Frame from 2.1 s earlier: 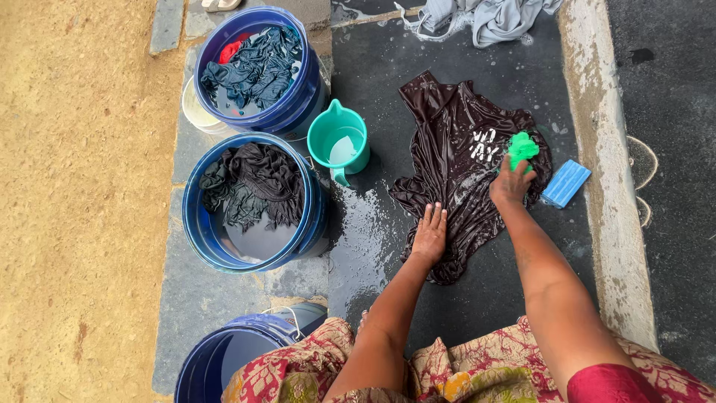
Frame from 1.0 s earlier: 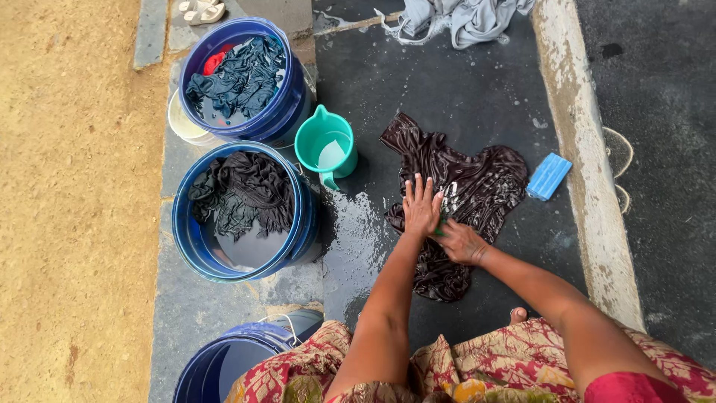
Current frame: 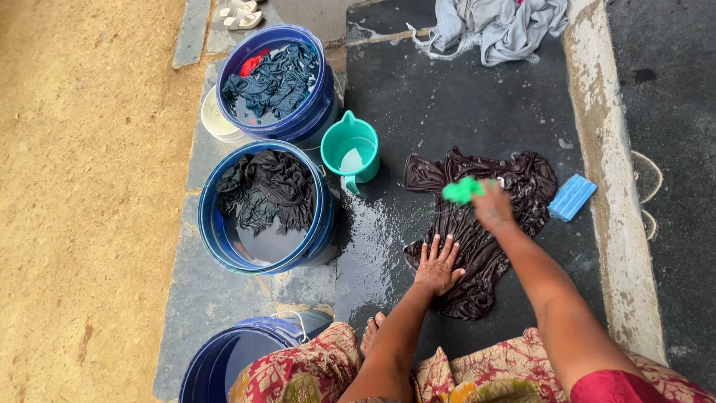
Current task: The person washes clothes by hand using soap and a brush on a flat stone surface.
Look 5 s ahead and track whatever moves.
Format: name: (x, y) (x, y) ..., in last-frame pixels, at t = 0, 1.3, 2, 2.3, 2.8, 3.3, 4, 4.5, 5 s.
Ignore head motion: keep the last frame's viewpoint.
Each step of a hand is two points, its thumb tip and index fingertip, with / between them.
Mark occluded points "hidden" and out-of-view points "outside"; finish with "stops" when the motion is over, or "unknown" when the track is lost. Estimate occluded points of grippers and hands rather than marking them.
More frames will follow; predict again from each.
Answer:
dark brown T-shirt with white print: (481, 222) (487, 222) (481, 235) (479, 234) (482, 231) (482, 227) (475, 234) (479, 238) (484, 237)
green mesh scrubber: (462, 190) (439, 181) (513, 172) (511, 176) (472, 184) (397, 222) (509, 176) (521, 190) (488, 184)
left hand: (466, 267)/(457, 240) (450, 264)/(459, 240) (443, 233)/(452, 208) (432, 212)/(430, 204) (434, 232)/(415, 214) (449, 250)/(426, 227) (453, 252)/(426, 228) (453, 251)/(432, 230) (460, 256)/(464, 241)
right hand: (483, 197)/(471, 187) (449, 205)/(436, 186) (498, 207)/(503, 176) (497, 207)/(502, 182) (462, 220)/(463, 194) (424, 223)/(406, 217) (488, 204)/(488, 189) (502, 225)/(504, 202) (487, 216)/(486, 194)

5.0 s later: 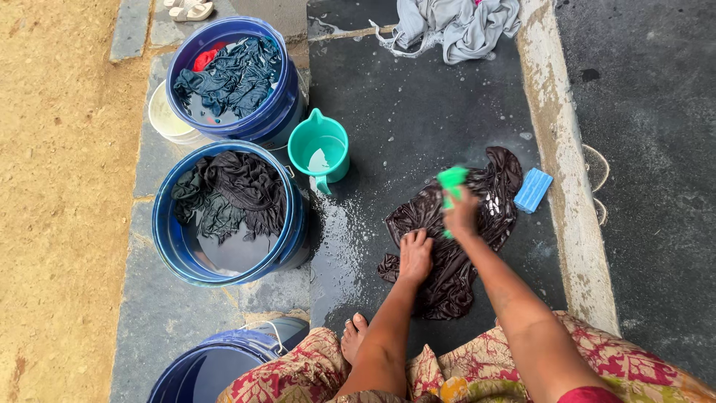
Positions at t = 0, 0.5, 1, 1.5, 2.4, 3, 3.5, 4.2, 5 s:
dark brown T-shirt with white print: (450, 233) (444, 234) (432, 232) (423, 239) (425, 236) (420, 233) (427, 213) (438, 198) (424, 206)
green mesh scrubber: (452, 182) (439, 173) (434, 183) (430, 181) (505, 175) (461, 182) (465, 185) (416, 217) (512, 198)
left hand: (429, 252)/(432, 237) (422, 240)/(410, 218) (397, 240)/(389, 226) (397, 246)/(398, 234) (405, 245)/(404, 231) (422, 226)/(414, 209) (419, 223)/(415, 218) (442, 260)/(436, 236) (396, 230)/(383, 219)
right hand: (452, 213)/(450, 192) (441, 202)/(438, 184) (438, 211)/(434, 193) (435, 209)/(430, 189) (490, 196)/(483, 180) (457, 209)/(457, 188) (462, 207)/(457, 192) (442, 232)/(429, 218) (492, 222)/(492, 199)

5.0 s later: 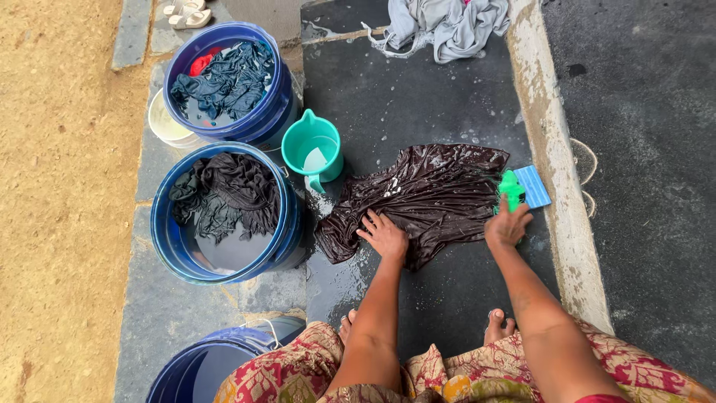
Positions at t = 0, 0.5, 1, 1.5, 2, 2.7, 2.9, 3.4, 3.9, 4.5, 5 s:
dark brown T-shirt with white print: (423, 199) (421, 199) (422, 194) (422, 194) (426, 192) (442, 183) (445, 179) (426, 218) (424, 217) (423, 215) (430, 215)
green mesh scrubber: (510, 189) (511, 187) (523, 180) (510, 191) (546, 222) stops
left hand: (396, 224)/(382, 213) (424, 245)/(427, 221) (401, 235)/(404, 212) (409, 237)/(397, 213) (368, 206)/(343, 205) (413, 218)/(399, 211) (428, 197)/(409, 193) (421, 226)/(407, 221) (417, 194)/(417, 205) (419, 190)/(420, 199) (427, 191)/(426, 209)
right hand: (491, 215)/(491, 191) (493, 211)/(495, 197) (487, 207)/(491, 184) (501, 217)/(502, 193) (455, 204)/(465, 184) (433, 227)/(440, 212) (434, 196)/(445, 181) (448, 212)/(448, 216) (427, 200)/(435, 200) (428, 189)/(427, 197) (430, 200)/(430, 204)

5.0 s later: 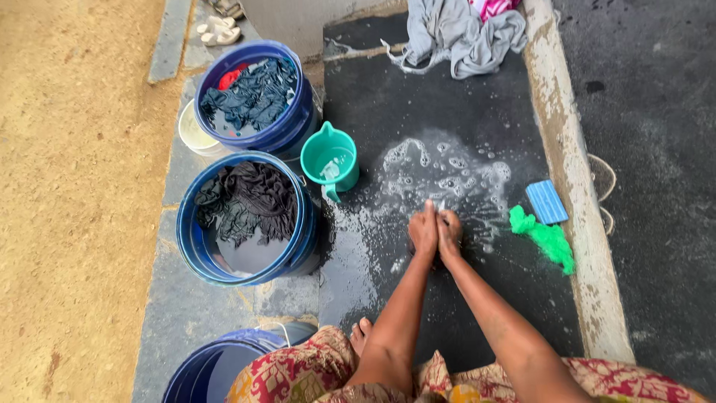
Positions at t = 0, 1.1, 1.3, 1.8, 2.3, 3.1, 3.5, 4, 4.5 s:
dark brown T-shirt with white print: (434, 229) (433, 224) (444, 225) (443, 229) (439, 236) (441, 228) (442, 220) (445, 238) (408, 29)
left hand: (431, 206)/(431, 224) (429, 225)/(403, 216) (438, 211)/(435, 223) (438, 231)/(408, 219) (436, 230)/(419, 230) (450, 226)/(427, 220) (438, 219)/(426, 217) (426, 229)/(417, 227) (368, 72)/(362, 55)
right hand: (434, 215)/(434, 219) (440, 223)/(461, 211) (439, 215)/(449, 214) (443, 227)/(466, 212) (446, 224)/(449, 225) (441, 244)/(448, 209) (444, 237)/(446, 211) (449, 249)/(464, 217) (429, 93)/(426, 56)

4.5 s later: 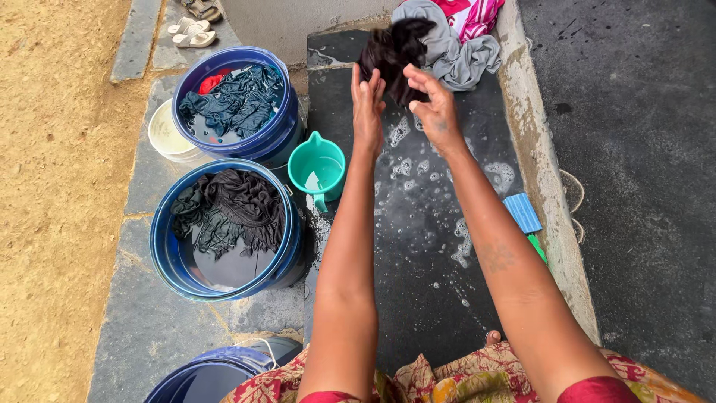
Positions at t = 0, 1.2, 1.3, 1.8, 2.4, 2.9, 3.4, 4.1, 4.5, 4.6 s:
dark brown T-shirt with white print: (396, 56) (369, 66) stops
black leggings: (248, 201) (243, 195) (240, 199) (288, 211) (337, 226) (379, 206) (360, 221) (438, 201) (507, 185) (495, 192)
left hand: (358, 91)/(352, 75) (285, 196)/(280, 195) (290, 174)/(286, 174) (394, 177)/(391, 178) (327, 196)/(332, 180) (417, 179)/(412, 170) (460, 182)/(455, 168) (415, 206)/(403, 186) (466, 146)/(460, 132) (451, 155)/(445, 134)
right hand: (413, 114)/(412, 81) (397, 243)/(391, 239) (397, 243)/(391, 239) (396, 211)/(376, 210) (424, 194)/(420, 197) (511, 179)/(507, 179) (428, 207)/(430, 178) (499, 180)/(519, 157) (519, 194)/(558, 163) (493, 195)/(526, 170)

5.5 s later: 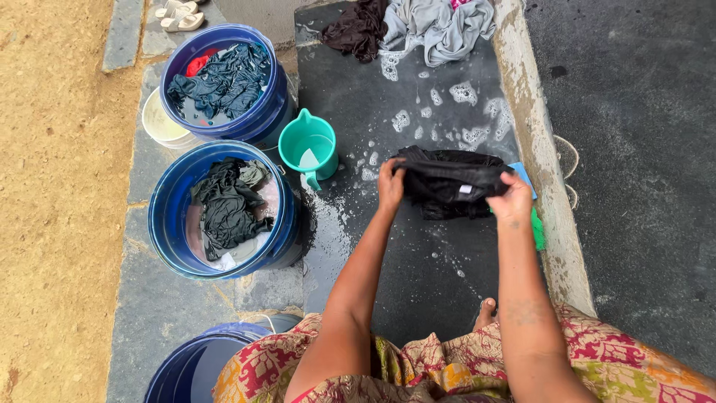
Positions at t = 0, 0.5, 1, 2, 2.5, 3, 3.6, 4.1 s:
black leggings: (450, 182) (446, 188) (440, 190) (438, 162) (466, 118) (475, 21) (412, 166) (417, 159)
left hand: (403, 168)/(403, 160) (403, 169)/(384, 165) (405, 224)/(407, 220) (352, 135)/(343, 129) (381, 41)/(388, 24) (398, 2)/outside (390, 207)/(381, 200) (365, 220)/(360, 217)
right hand: (501, 175)/(505, 168) (468, 206)/(471, 202) (427, 244)/(424, 239) (528, 119)/(515, 125) (629, 38)/(613, 39) outside (453, 206)/(454, 200) (489, 196)/(486, 192)

